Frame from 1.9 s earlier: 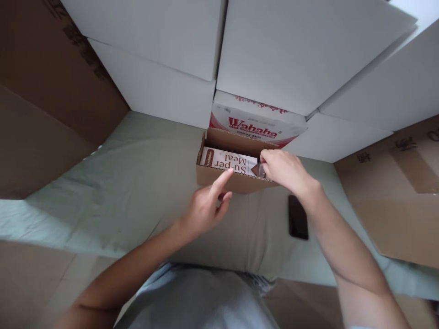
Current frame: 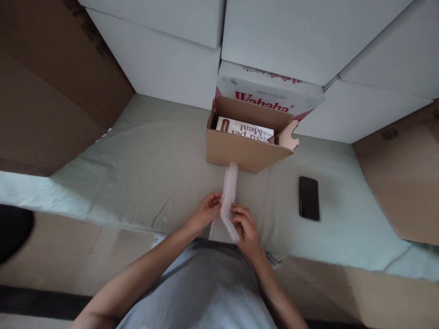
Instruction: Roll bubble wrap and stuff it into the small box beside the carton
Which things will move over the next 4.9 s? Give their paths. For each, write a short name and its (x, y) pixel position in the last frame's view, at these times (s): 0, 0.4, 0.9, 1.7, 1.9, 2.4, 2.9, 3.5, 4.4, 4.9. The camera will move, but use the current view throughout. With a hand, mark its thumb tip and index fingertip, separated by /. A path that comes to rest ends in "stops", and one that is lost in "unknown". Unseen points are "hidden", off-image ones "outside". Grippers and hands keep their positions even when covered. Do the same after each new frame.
clear bubble wrap sheet: (229, 201) (231, 206) (230, 205) (230, 208) (231, 206) (231, 206) (232, 197) (231, 198) (231, 196) (232, 191)
left hand: (225, 201)/(226, 197) (217, 197)/(217, 192) (206, 198)/(210, 183) (232, 202)/(232, 180) (215, 219)/(224, 202) (203, 228)/(215, 221) (208, 207)/(211, 205) (206, 203)/(208, 193) (208, 209)/(214, 201) (206, 189)/(207, 188)
right hand: (238, 224)/(233, 224) (250, 206)/(267, 193) (256, 218)/(247, 202) (236, 200)/(240, 183) (246, 213)/(250, 194) (243, 245)/(242, 220) (257, 217)/(263, 204) (254, 215)/(251, 207) (253, 214)/(247, 206) (255, 199)/(259, 188)

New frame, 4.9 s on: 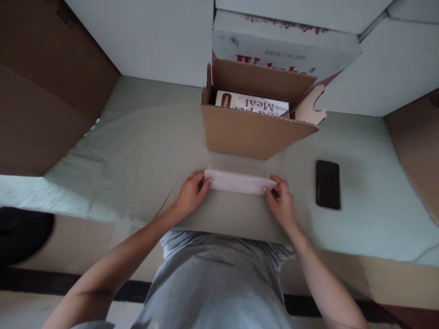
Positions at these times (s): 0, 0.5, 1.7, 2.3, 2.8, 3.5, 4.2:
clear bubble wrap sheet: (239, 181) (236, 179) (228, 189) (230, 187) (228, 181) (228, 175) (229, 186)
left hand: (210, 180)/(210, 179) (210, 175)/(210, 163) (217, 206)/(234, 193) (228, 211)/(234, 196) (229, 206)/(232, 194) (225, 189)/(231, 181) (226, 198)/(228, 183)
right hand: (266, 189)/(270, 177) (262, 183)/(262, 172) (248, 217)/(236, 206) (246, 218)/(240, 206) (240, 199)/(233, 192) (237, 200)/(227, 190) (238, 199)/(235, 181)

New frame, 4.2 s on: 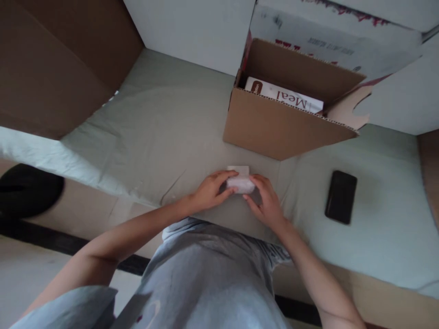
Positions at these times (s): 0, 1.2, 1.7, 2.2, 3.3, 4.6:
clear bubble wrap sheet: (240, 181) (255, 196) (380, 178) (375, 85) (326, 113) (303, 132)
small open brown cardboard box with Super Meal pack: (289, 105) (289, 105) (289, 105) (289, 105) (289, 105) (268, 115)
left hand: (236, 192)/(239, 178) (254, 210)/(264, 175) (261, 217)/(288, 183) (356, 152)/(326, 124) (343, 143)/(339, 103) (229, 140)/(230, 110)
right hand: (247, 196)/(247, 177) (258, 204)/(259, 185) (364, 178)/(375, 159) (406, 94)/(401, 65) (368, 109)/(334, 114) (289, 164)/(298, 144)

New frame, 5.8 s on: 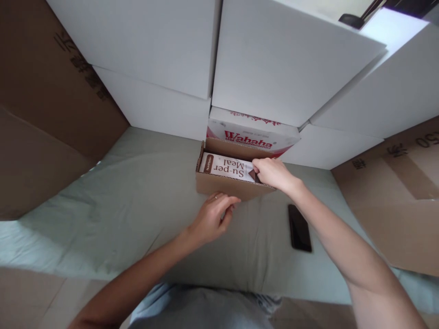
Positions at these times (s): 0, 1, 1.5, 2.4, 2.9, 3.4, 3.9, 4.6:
clear bubble wrap sheet: (259, 175) (283, 220) (235, 259) (222, 238) (229, 241) (219, 243) stops
left hand: (229, 210)/(241, 203) (239, 224)/(247, 227) (238, 253)/(235, 246) (213, 232)/(211, 215) (208, 237)/(210, 221) (200, 241)/(214, 227) (213, 246)/(210, 220) (195, 282)/(206, 270)
right hand: (263, 171)/(257, 173) (287, 262)/(285, 255) (242, 278)/(233, 281) (232, 254)/(229, 240) (219, 263)/(206, 245) (225, 254)/(214, 235) (229, 241)/(236, 221) (232, 282)/(232, 251)

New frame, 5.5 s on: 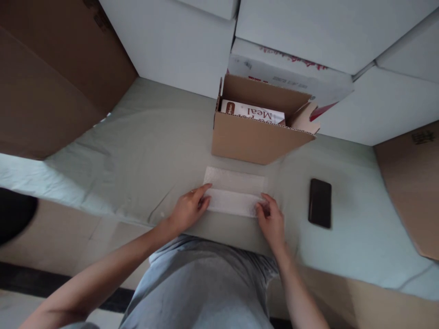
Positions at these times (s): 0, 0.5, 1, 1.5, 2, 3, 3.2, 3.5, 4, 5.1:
clear bubble wrap sheet: (234, 193) (235, 192) (235, 192) (235, 196) (237, 189) (237, 195) (236, 199) (236, 202) (232, 200) (226, 204)
left hand: (208, 197)/(211, 186) (207, 194)/(208, 183) (216, 211)/(222, 198) (208, 205)/(217, 195) (211, 189)/(208, 194) (219, 193)/(224, 182) (218, 191)/(221, 184) (217, 192)/(220, 187) (216, 194)/(221, 187) (224, 234)/(230, 220)
right hand: (259, 205)/(261, 196) (258, 204)/(259, 194) (262, 203)/(267, 191) (264, 214)/(254, 204) (264, 198)/(268, 187) (254, 196)/(253, 186) (255, 198)/(250, 193) (258, 199)/(253, 198) (256, 199)/(251, 195) (240, 229)/(231, 224)

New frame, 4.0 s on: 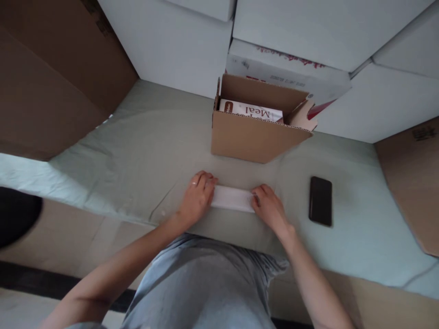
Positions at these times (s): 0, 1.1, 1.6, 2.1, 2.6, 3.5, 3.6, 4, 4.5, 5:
clear bubble wrap sheet: (233, 198) (226, 202) (222, 194) (223, 193) (227, 194) (223, 185) (224, 184) (243, 203) (341, 89) (291, 121)
left hand: (216, 192)/(221, 185) (224, 231)/(230, 218) (221, 209)/(226, 196) (218, 204)/(225, 194) (223, 200)/(229, 182) (224, 190)/(215, 171) (228, 193)/(220, 171) (240, 214)/(249, 187) (289, 145)/(286, 119) (272, 151)/(269, 129)
right hand: (256, 196)/(251, 193) (240, 226)/(231, 221) (234, 209)/(234, 195) (234, 215)/(221, 207) (234, 200)/(232, 187) (232, 194)/(229, 181) (232, 197)/(231, 186) (256, 209)/(255, 195) (350, 98)/(359, 68) (304, 121)/(293, 124)

